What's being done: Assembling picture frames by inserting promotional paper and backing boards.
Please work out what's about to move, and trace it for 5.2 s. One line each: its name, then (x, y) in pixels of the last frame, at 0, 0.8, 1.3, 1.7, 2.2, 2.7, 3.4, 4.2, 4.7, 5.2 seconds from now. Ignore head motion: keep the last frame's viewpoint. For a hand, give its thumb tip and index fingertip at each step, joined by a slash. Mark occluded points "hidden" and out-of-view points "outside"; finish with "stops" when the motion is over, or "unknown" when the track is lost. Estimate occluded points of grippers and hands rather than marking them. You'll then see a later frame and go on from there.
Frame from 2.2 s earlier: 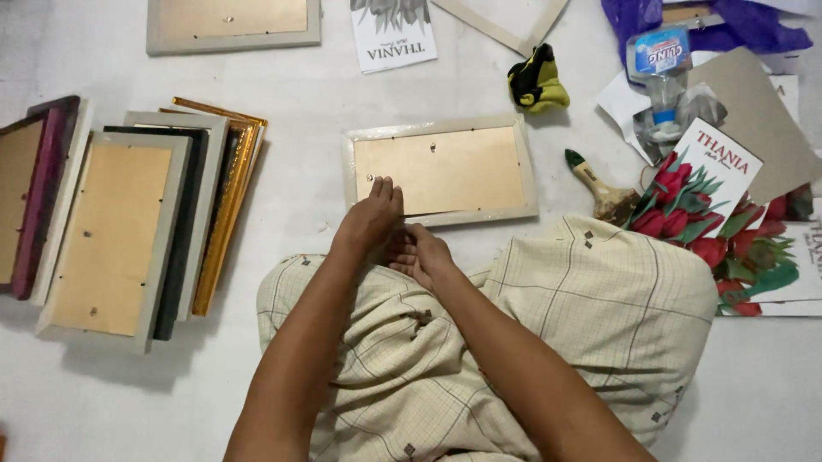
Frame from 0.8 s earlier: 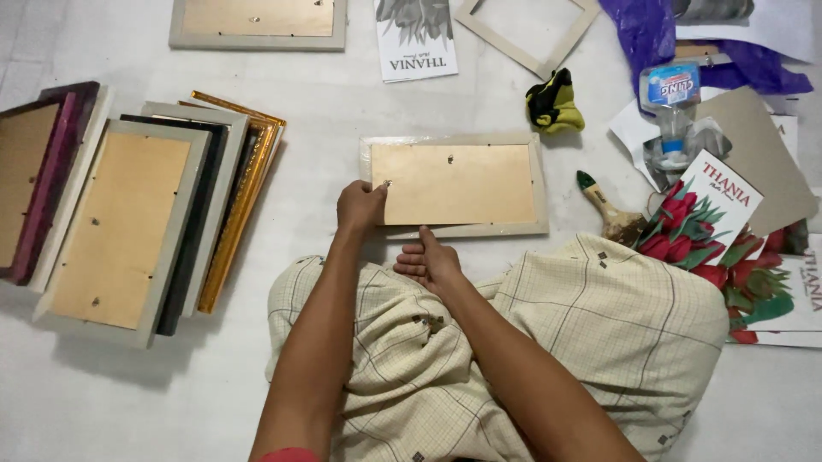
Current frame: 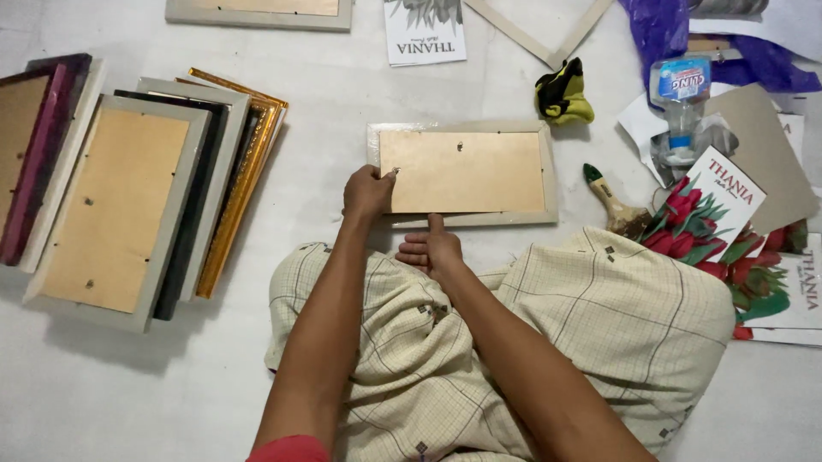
beige picture frame with tan backing board: (462, 173) (463, 177) (463, 172) (463, 171) (463, 175) (464, 173) (470, 174) (467, 181) (474, 189) (477, 187)
left hand: (393, 178)/(383, 179) (392, 178)/(382, 178) (397, 184)/(373, 166) (401, 186)/(381, 170) (396, 178)/(388, 155) (399, 176)/(391, 155) (402, 181)/(354, 144) (452, 213)/(436, 170) (465, 219)/(449, 169) (472, 216)/(450, 172)
right hand: (435, 214)/(409, 236) (433, 215)/(409, 233) (439, 211)/(408, 230) (431, 207)/(437, 202) (433, 190)/(441, 150) (423, 205)/(425, 149) (500, 218)/(485, 183) (494, 219)/(498, 177) (506, 227)/(507, 163) (510, 225)/(510, 162)

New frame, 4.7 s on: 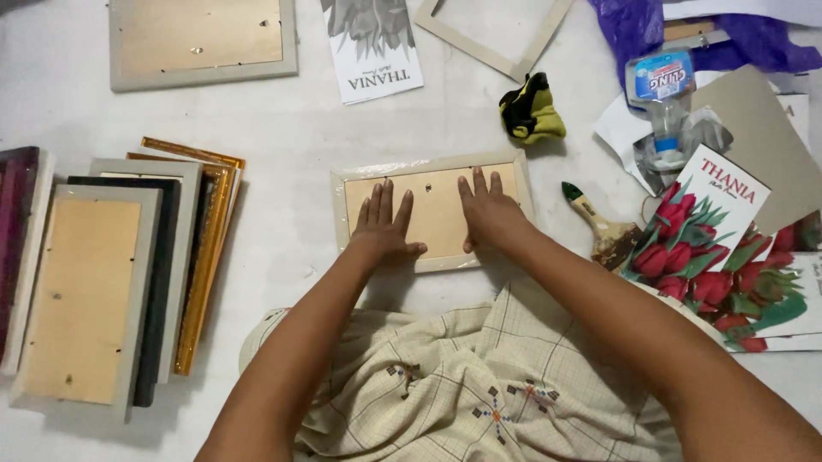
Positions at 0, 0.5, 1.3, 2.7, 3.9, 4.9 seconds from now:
left hand: (428, 244)/(408, 192) (434, 242)/(410, 194) (455, 220)/(413, 185) (496, 232)/(415, 181) (359, 250)/(355, 197) (351, 225)/(315, 192)
right hand: (472, 249)/(465, 180) (475, 247)/(468, 179) (460, 243)/(470, 184) (499, 204)/(491, 139) (501, 202)/(502, 153) (500, 173)/(509, 160)

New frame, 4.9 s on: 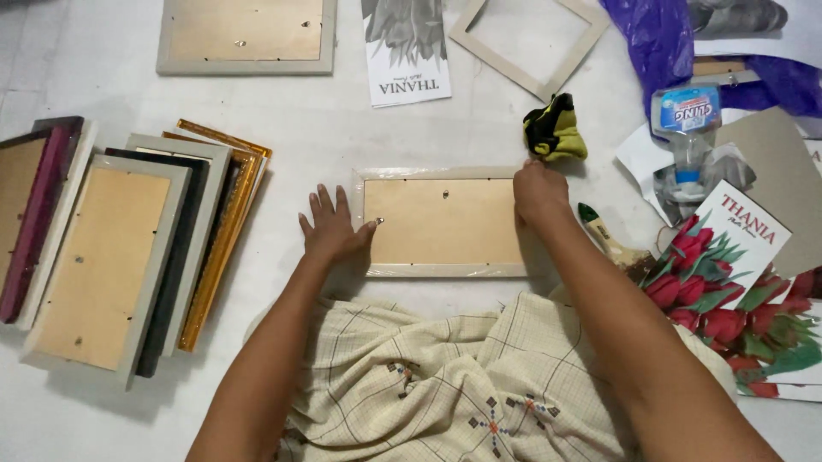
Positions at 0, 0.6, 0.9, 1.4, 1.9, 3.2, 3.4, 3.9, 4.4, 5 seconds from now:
left hand: (371, 223)/(339, 188) (370, 206)/(333, 182) (372, 194)/(332, 175) (382, 193)/(339, 170) (393, 184)/(337, 163) (454, 243)/(414, 197) (457, 241)/(416, 195) (462, 250)/(421, 193) (426, 250)/(402, 212) (378, 231)/(343, 217)
right hand: (524, 184)/(533, 173) (522, 198)/(526, 178) (526, 193)/(526, 190) (523, 217)/(530, 174) (518, 206)/(528, 171) (525, 203)/(531, 172) (510, 229)/(504, 195) (494, 247)/(492, 205) (502, 243)/(497, 213) (511, 233)/(537, 215)

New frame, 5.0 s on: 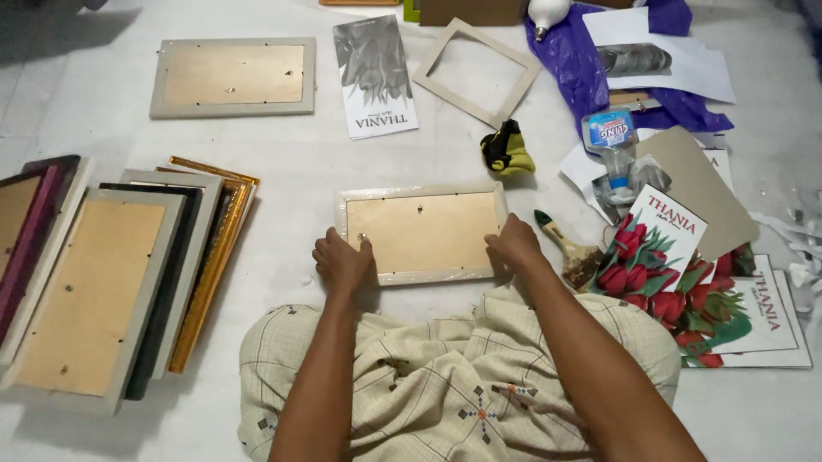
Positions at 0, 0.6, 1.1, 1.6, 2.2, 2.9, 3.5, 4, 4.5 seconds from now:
beige picture frame with tan backing board: (423, 234) (436, 233) (436, 228) (437, 225) (434, 221) (443, 222) (441, 218) stops
yellow and black cloth: (506, 151) (506, 151) (525, 142) (544, 173) (471, 218) (552, 167) (545, 161) stops
paintbrush with green-tipped handle: (569, 250) (569, 250) (569, 250) (569, 250) (569, 250) (569, 250) (592, 245) (472, 203) (436, 237)
left hand: (368, 242)/(334, 233) (361, 219)/(354, 228) (361, 212)/(355, 224) (360, 206)/(354, 220) (368, 201)/(364, 218) (376, 208)/(367, 220) (364, 206)/(345, 212) (361, 198)/(344, 201) (367, 202)/(350, 204)
right hand: (488, 240)/(508, 225) (501, 207)/(514, 202) (530, 178)/(537, 164) (532, 187)/(564, 167) (461, 246)/(468, 220) (550, 179)/(599, 144) (578, 231)/(599, 230) (487, 197)/(493, 199) (455, 239)/(457, 233)

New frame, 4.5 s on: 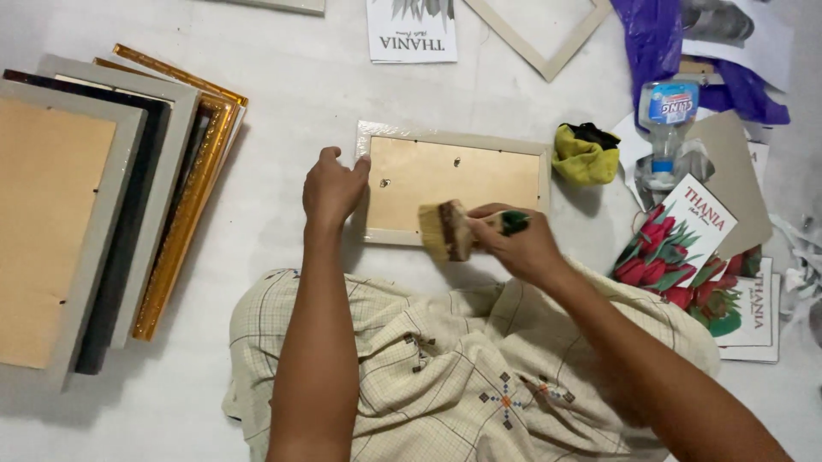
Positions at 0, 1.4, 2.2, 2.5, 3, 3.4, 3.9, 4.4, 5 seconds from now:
paintbrush with green-tipped handle: (465, 228) (382, 102) (554, 165) (610, 190) (640, 197) (670, 222) (654, 234) stops
left hand: (365, 161)/(336, 156) (361, 135)/(343, 144) (359, 139)/(334, 147) (363, 146)/(334, 151) (364, 147)/(333, 152) (364, 153)/(332, 157) (371, 161)/(339, 160) stops
right hand: (476, 228)/(475, 220) (387, 104)/(389, 98) (566, 176)/(562, 158) (612, 194)/(610, 179) (626, 198)/(625, 192) (621, 238)/(619, 233) (554, 231)/(568, 234) (548, 236)/(553, 239) (581, 238)/(557, 209)

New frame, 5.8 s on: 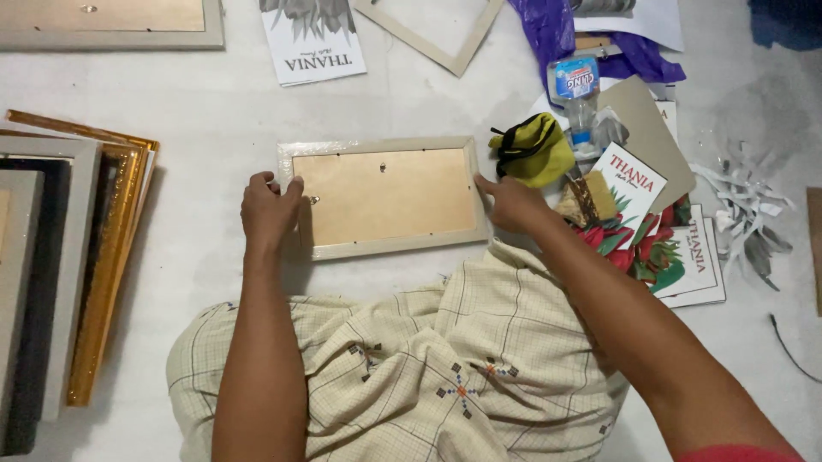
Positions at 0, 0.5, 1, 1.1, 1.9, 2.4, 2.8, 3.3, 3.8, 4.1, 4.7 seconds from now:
left hand: (299, 182)/(269, 179) (297, 182)/(268, 178) (300, 184)/(267, 179) (300, 183)/(267, 179) (298, 175)/(266, 176) (289, 153)/(287, 187) (295, 153)/(285, 190) (290, 159)/(280, 194) (286, 158)/(279, 194) (276, 154)/(276, 193) (277, 154)/(274, 194)
right hand: (495, 210)/(476, 177) (495, 189)/(476, 160) (489, 190)/(471, 157) (491, 188)/(468, 162) (459, 153)/(458, 123) (471, 141)/(464, 122) (458, 145)/(458, 134) (456, 157)/(451, 149) (471, 150)/(461, 151) (455, 133)/(461, 144) (451, 147)/(449, 136)

